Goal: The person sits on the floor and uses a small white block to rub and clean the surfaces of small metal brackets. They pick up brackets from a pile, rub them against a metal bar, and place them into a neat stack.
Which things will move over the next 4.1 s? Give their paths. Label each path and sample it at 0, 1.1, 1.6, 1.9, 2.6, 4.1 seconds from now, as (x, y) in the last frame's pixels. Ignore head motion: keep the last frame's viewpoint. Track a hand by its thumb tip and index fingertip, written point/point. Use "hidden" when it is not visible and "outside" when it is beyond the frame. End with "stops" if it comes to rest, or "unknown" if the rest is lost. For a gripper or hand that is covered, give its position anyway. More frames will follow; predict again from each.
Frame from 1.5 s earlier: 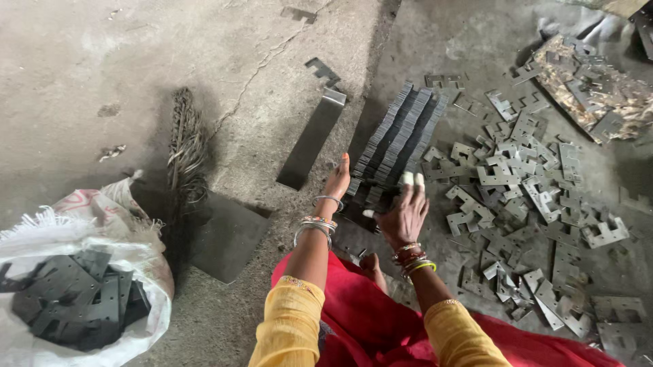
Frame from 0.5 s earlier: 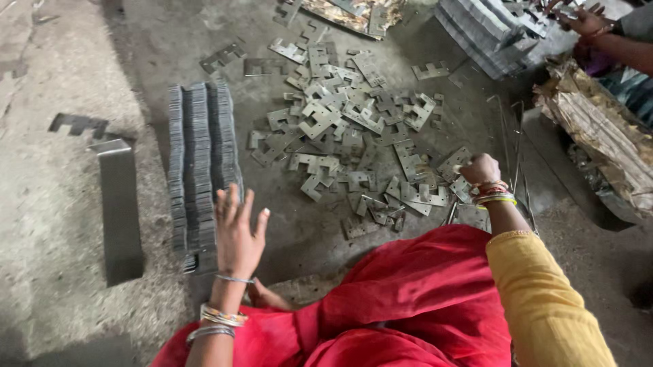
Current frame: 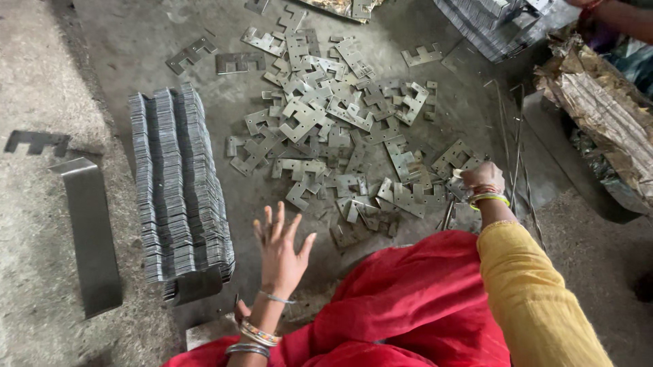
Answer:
bunch of E-shaped metal plates: hidden (422, 159) (379, 144) (306, 196) (291, 238) hidden
left hand: (314, 236)/(299, 215) (313, 231)/(300, 214) (312, 225)/(313, 217) (295, 217)/(298, 207) (292, 225)/(291, 213) unknown
right hand: (460, 174)/(480, 175) (428, 150)/(433, 144) (406, 147)/(403, 139) (340, 209)/(333, 199) (386, 167)/(393, 165) (389, 163)/(388, 149)

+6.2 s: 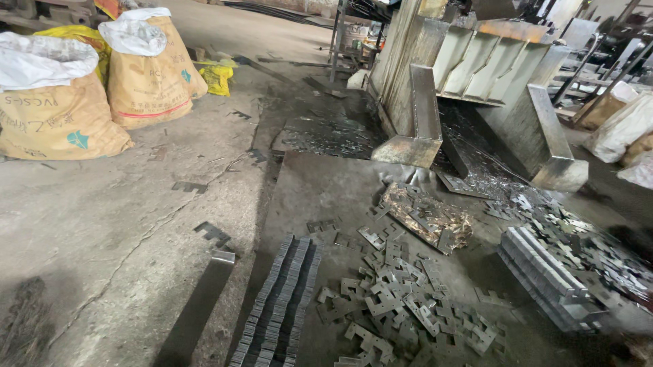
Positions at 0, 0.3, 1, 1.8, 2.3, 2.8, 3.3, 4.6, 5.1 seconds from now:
left hand: (364, 355)/(357, 351) (365, 355)/(360, 353) (351, 346)/(380, 366) outside outside (341, 352)/(368, 361) (334, 346)/outside outside outside

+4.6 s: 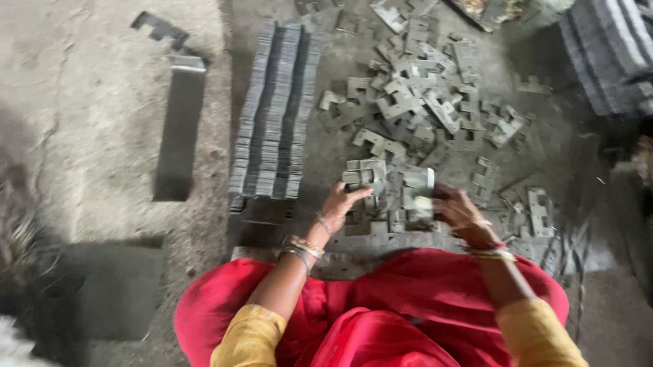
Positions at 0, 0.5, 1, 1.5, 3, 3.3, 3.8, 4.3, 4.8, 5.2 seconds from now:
bunch of E-shaped metal plates: (365, 194) (357, 193) (359, 196) (359, 201) (353, 198) (350, 197) (345, 189) stops
left hand: (368, 193)/(361, 183) (371, 189)/(371, 186) (371, 192)/(371, 187) (338, 166)/(373, 179) (330, 166)/(365, 177) (330, 168)/(352, 171) (333, 164)/(348, 171) (322, 161)/(355, 168) (323, 165)/(344, 162) (331, 167)/(352, 174)
right hand: (423, 199)/(415, 196) (481, 201)/(484, 194) (483, 189)/(480, 180) (431, 181)/(432, 167) (397, 171)/(399, 159) (381, 161)/(386, 137) (390, 165)/(388, 153) (398, 177)/(383, 169) (407, 193)/(411, 171) (423, 189)/(419, 174)

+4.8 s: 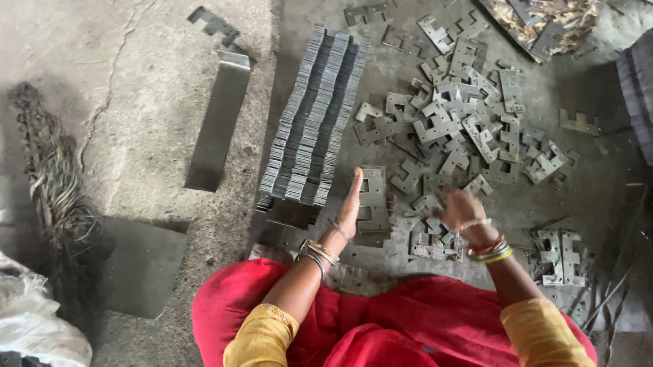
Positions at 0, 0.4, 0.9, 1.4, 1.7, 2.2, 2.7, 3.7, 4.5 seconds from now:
bunch of E-shaped metal plates: (372, 204) (369, 203) (368, 210) (348, 240) (344, 207) (351, 224) (366, 208) (368, 206) (360, 202)
E-shaped metal plate: (436, 247) (436, 247) (436, 247) (436, 247) (436, 247) (436, 247) (436, 247) (438, 215) hidden
left hand: (349, 172)/(371, 172) (357, 175)/(376, 184) (374, 189)/(379, 191) (347, 203)/(359, 199) (343, 184)/(345, 183) (354, 194)/(359, 192) (371, 184)/(382, 197) (374, 187)/(385, 190) (361, 175)/(377, 187)
right hand: (430, 211)/(436, 189) (445, 208)/(444, 193) (475, 197)/(461, 180) (458, 198)/(449, 188) (452, 188)/(443, 166) (455, 192)/(449, 178) (450, 222)/(444, 205) (444, 223)/(445, 215) (425, 213)/(442, 201)

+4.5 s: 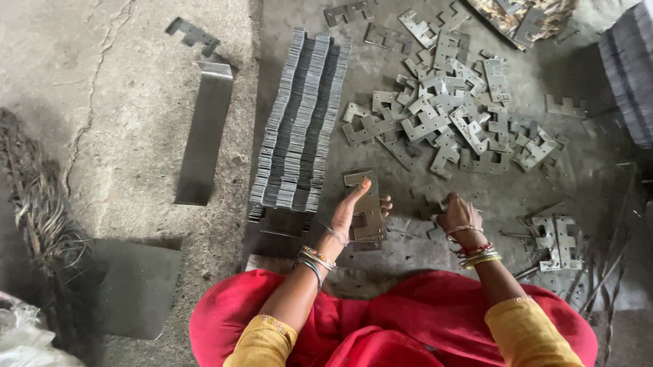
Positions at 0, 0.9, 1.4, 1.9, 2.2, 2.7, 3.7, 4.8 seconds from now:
right hand: (430, 214)/(446, 202) (442, 133)/(452, 105) (437, 158)/(436, 133) (412, 201)/(405, 179) (413, 199)/(407, 181) (409, 194)/(396, 183) (459, 195)/(456, 176) (454, 211)/(462, 198)

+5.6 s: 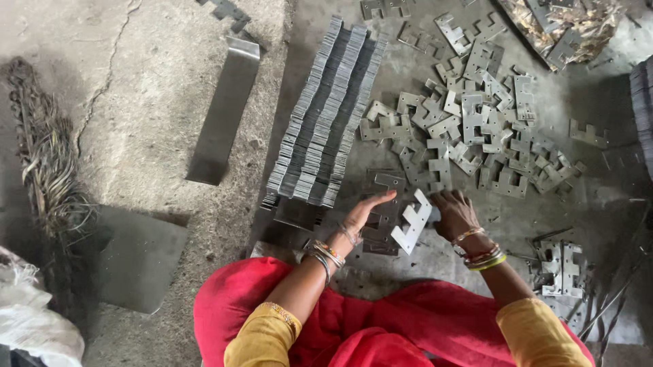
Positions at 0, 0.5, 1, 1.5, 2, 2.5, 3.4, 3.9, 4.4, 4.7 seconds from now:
bunch of E-shaped metal plates: (382, 212) (380, 208) (383, 204) (389, 207) (399, 215) (398, 227) (391, 232) (308, 228) (305, 235) (305, 235)
left hand: (384, 196)/(395, 193) (381, 187)/(398, 197) (388, 188)/(404, 194) (391, 190)/(402, 195) (401, 225)/(396, 211) (402, 208)/(381, 200) (236, 154)/(254, 153) (244, 162)/(255, 157) (261, 163)/(265, 159) (265, 157)/(267, 155)
right hand: (436, 220)/(431, 199) (440, 209)/(442, 200) (410, 209)/(428, 200) (438, 218)/(444, 206) (419, 228)/(449, 198) (399, 241)/(419, 208) (378, 230)/(386, 220) (297, 233)/(304, 193) (337, 172)/(342, 163) (314, 187)/(319, 176)

